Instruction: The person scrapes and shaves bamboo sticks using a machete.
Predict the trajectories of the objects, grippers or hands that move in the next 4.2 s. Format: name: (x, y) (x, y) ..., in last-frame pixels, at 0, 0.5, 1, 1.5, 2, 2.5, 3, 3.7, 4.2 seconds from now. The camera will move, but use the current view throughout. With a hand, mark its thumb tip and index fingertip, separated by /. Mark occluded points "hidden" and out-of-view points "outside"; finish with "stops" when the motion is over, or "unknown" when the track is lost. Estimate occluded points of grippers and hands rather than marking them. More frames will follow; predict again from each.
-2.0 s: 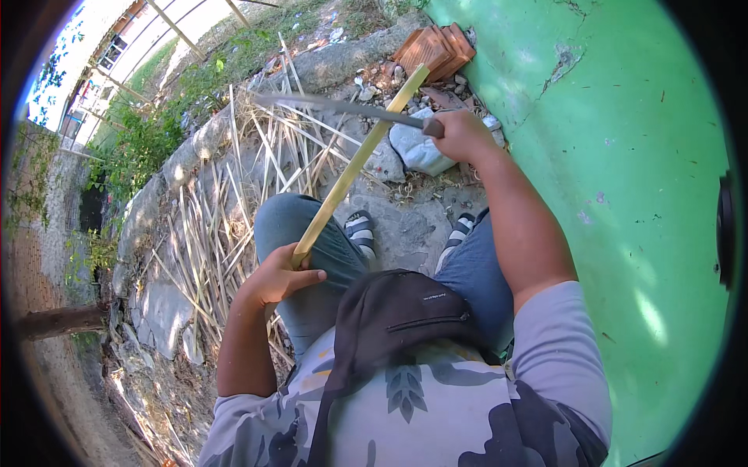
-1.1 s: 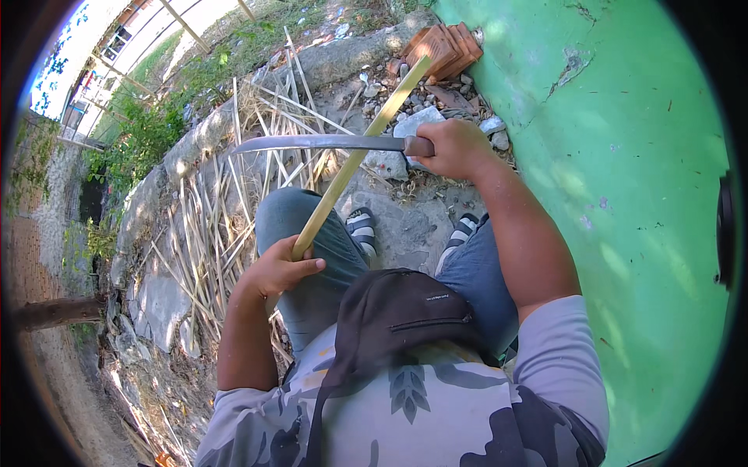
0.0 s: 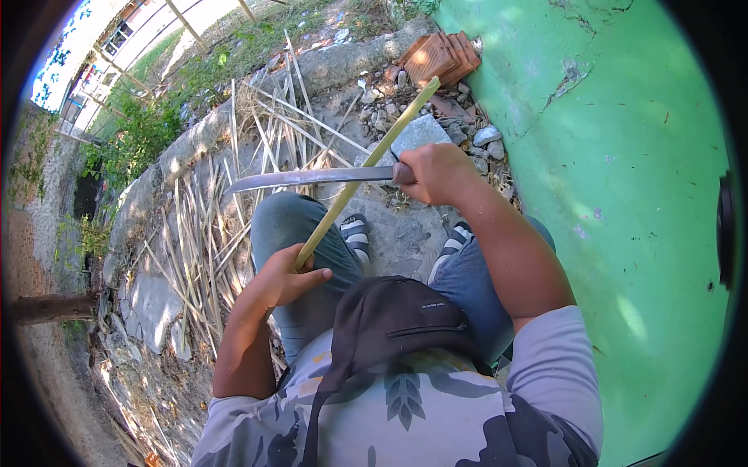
machete with a wooden handle: (331, 175) (332, 162) (366, 123) (360, 118) (321, 169) (346, 142) (335, 145) (347, 119) (338, 143)
right hand: (411, 183)/(415, 170) (408, 182)/(411, 175) (427, 162)/(427, 158) (430, 158)/(432, 154) (402, 192)/(400, 184) (420, 173)/(416, 169) (410, 175)/(409, 169) (421, 164)/(430, 156) (419, 171)/(420, 164)

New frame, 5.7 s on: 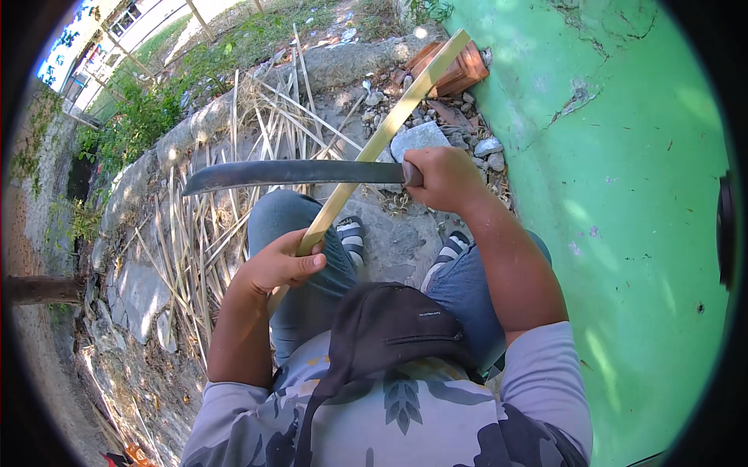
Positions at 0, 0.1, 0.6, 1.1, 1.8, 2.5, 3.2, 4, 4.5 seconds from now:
machete with a wooden handle: (312, 172) (319, 161) (316, 171) (316, 170) (314, 158) (319, 152) (349, 120) (373, 95) (348, 134)
left hand: (327, 258)/(316, 252) (329, 250)/(324, 245) (343, 249)/(329, 245) (344, 261)/(328, 240) (342, 258)/(329, 237) (342, 262)/(332, 240) stops
right hand: (412, 181)/(416, 170) (417, 179)/(420, 169) (406, 184)/(410, 175) (401, 180)/(404, 173) (399, 183)/(403, 175) (403, 176)/(408, 168) (422, 163)/(427, 158) (429, 156)/(431, 151) (431, 155)/(435, 152)

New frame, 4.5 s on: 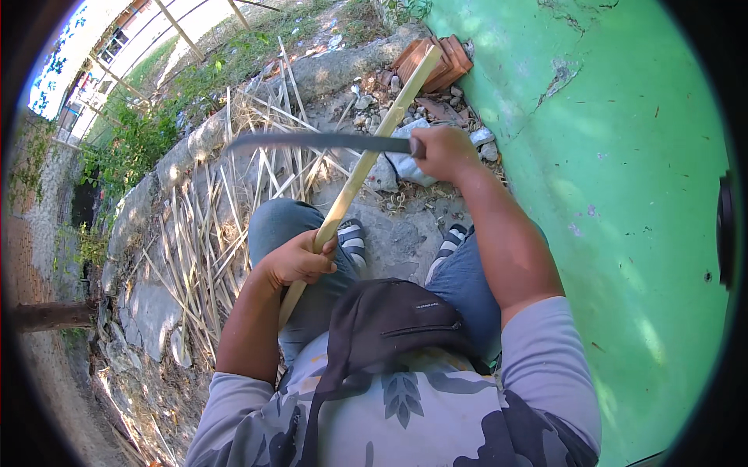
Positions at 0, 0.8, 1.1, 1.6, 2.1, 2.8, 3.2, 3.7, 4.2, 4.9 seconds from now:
machete with a wooden handle: (333, 140) (341, 94) (359, 91) (335, 132) (313, 183) (315, 173) (368, 104) (431, 62) (446, 44) (301, 193)
long flat bamboo strip: (348, 191) (337, 186) (332, 204) (328, 217) (322, 217) (319, 213) (318, 228) (312, 230) (297, 199) (326, 207)
left hand: (335, 268)/(326, 248) (328, 272)/(315, 251) (323, 288)/(308, 267) (315, 309)/(301, 287) (315, 315)/(301, 296) (309, 320)/(295, 302) (300, 332)/(289, 314) (285, 346)/(274, 330) (302, 305)/(286, 290) (339, 250)/(326, 238)
right hand: (416, 152)/(419, 148) (423, 143)/(428, 136) (426, 143)/(432, 138) (419, 148)/(423, 141) (402, 171)/(406, 164) (407, 165)/(412, 157) (439, 142)/(439, 137) (459, 125)/(464, 119) (459, 112)/(466, 113) (387, 192)/(388, 181)

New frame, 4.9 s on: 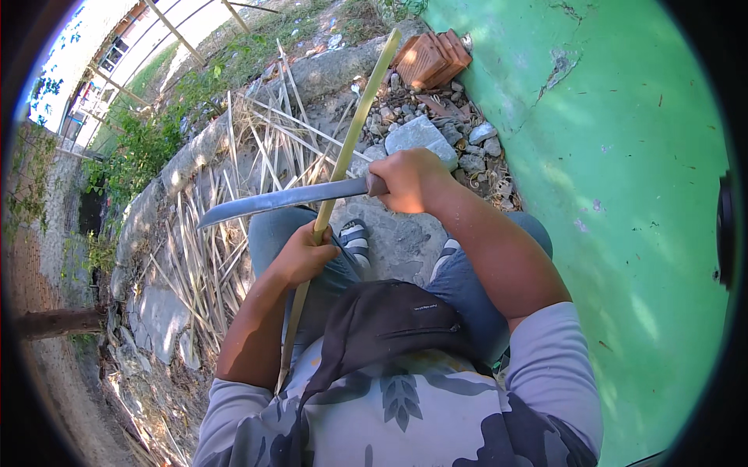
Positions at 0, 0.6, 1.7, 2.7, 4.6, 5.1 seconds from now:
machete with a wooden handle: (300, 195) (331, 128) (308, 183) (325, 154) (313, 198) (324, 176)
long flat bamboo strip: (326, 208) (330, 207) (338, 209) (339, 212) (342, 209) (345, 214)
left hand: (340, 251)/(326, 239) (339, 255)/(326, 241) (348, 259)/(337, 249) (348, 259)/(337, 248) (324, 223)/(330, 246) (328, 226)/(334, 248)
right hand: (387, 191)/(387, 180) (398, 173)/(398, 168) (393, 183)/(396, 178) (405, 177)/(405, 171) (401, 185)/(400, 177) (406, 188)/(401, 180)

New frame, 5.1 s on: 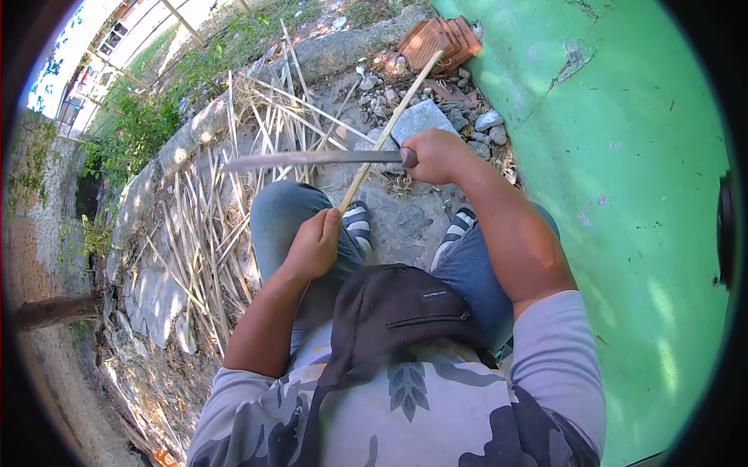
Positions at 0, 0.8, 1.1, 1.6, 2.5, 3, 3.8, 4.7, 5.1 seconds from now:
machete with a wooden handle: (327, 156) (342, 116) (318, 163) (345, 128) (366, 102) (348, 106) (345, 95) (356, 83) (354, 83)
long flat bamboo strip: (348, 196) (345, 197) (341, 200) (341, 195) (344, 201) (339, 198) (314, 197) (298, 211) (297, 219)
left hand: (331, 208)/(336, 230) (332, 211)/(335, 229) (329, 213)/(333, 233) (327, 210)/(333, 231) (349, 239)/(333, 236) (343, 239)/(330, 236) (302, 262)/(290, 260) (284, 290)/(271, 289) (281, 301)/(268, 296)
right hand: (411, 171)/(406, 163) (414, 158)/(414, 153) (411, 162)/(410, 155) (418, 139)/(436, 135) (435, 140)/(437, 135) (428, 140)/(430, 135) (424, 129)/(432, 126) (440, 120)/(445, 117) (439, 123)/(444, 119)

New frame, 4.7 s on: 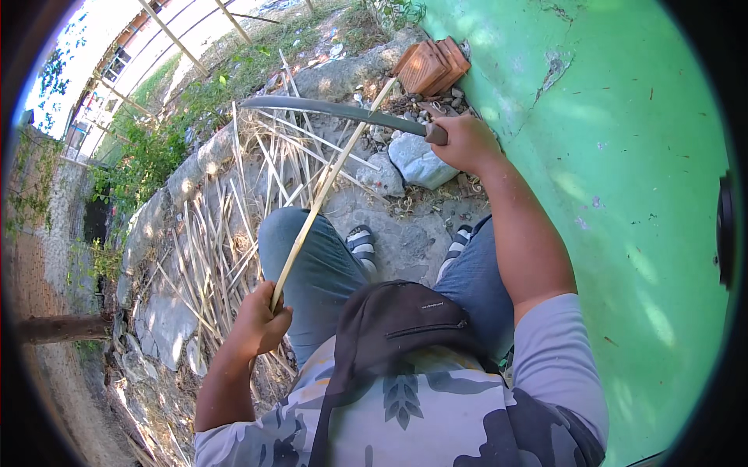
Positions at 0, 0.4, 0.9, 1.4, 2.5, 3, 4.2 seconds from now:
machete with a wooden handle: (351, 112) (348, 112) (359, 105) (356, 103) (353, 102) (334, 129) (306, 162)
long flat bamboo strip: (303, 235) (302, 242) (300, 254) (303, 254) (301, 243) (302, 245) (313, 218)
left hand: (291, 308)/(279, 307) (289, 318)/(277, 314) (287, 328)/(277, 325) (289, 331)/(278, 328) (295, 338)/(277, 330) (298, 343)/(278, 335) (324, 291)/(303, 285)
right hand: (430, 141)/(435, 138) (430, 145)/(435, 140) (437, 140)/(442, 135) (436, 138)/(440, 134) (434, 140)/(437, 134) (428, 140)/(430, 135) (399, 170)/(403, 158)

